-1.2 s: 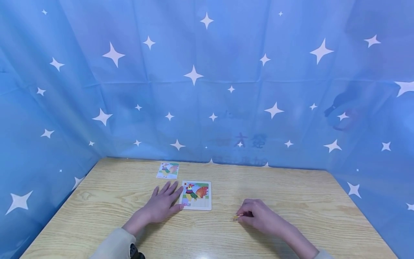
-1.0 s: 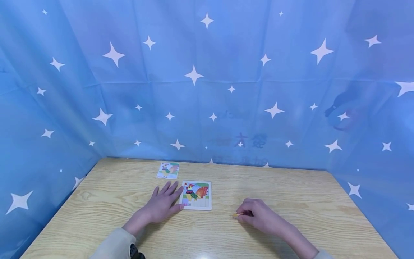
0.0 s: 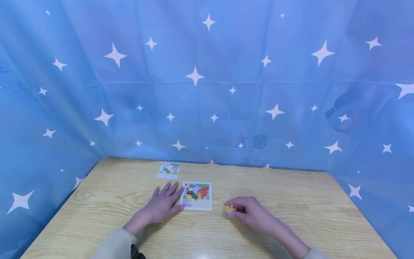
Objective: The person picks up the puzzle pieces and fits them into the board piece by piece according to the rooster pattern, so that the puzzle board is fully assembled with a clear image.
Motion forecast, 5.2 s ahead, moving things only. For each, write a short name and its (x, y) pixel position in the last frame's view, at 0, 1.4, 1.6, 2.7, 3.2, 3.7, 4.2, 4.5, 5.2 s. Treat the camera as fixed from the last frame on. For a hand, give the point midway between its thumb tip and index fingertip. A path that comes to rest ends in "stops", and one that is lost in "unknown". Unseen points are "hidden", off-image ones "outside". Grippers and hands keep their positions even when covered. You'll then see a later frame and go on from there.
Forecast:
yellow and purple puzzle piece: (229, 210) (205, 200) (201, 200) (192, 201) (192, 201) (192, 201) (192, 201) (193, 202) (196, 203)
right hand: (231, 211) (211, 202) (207, 200) (197, 200) (197, 201) (198, 201) (198, 203) (198, 203) (229, 203)

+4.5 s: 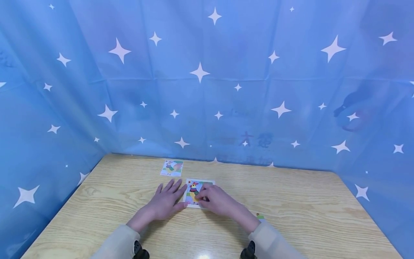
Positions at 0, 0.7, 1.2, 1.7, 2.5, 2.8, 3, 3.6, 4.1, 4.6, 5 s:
green and purple puzzle piece: (260, 217) (260, 217) (260, 217) (260, 217) (262, 221) (261, 221) (263, 222) (254, 217) (229, 204) (210, 201) (208, 200)
right hand: (202, 201) (233, 202) (267, 204) (282, 219) (263, 218) (263, 220) (266, 221) (258, 214) (232, 200) (215, 198) (211, 198)

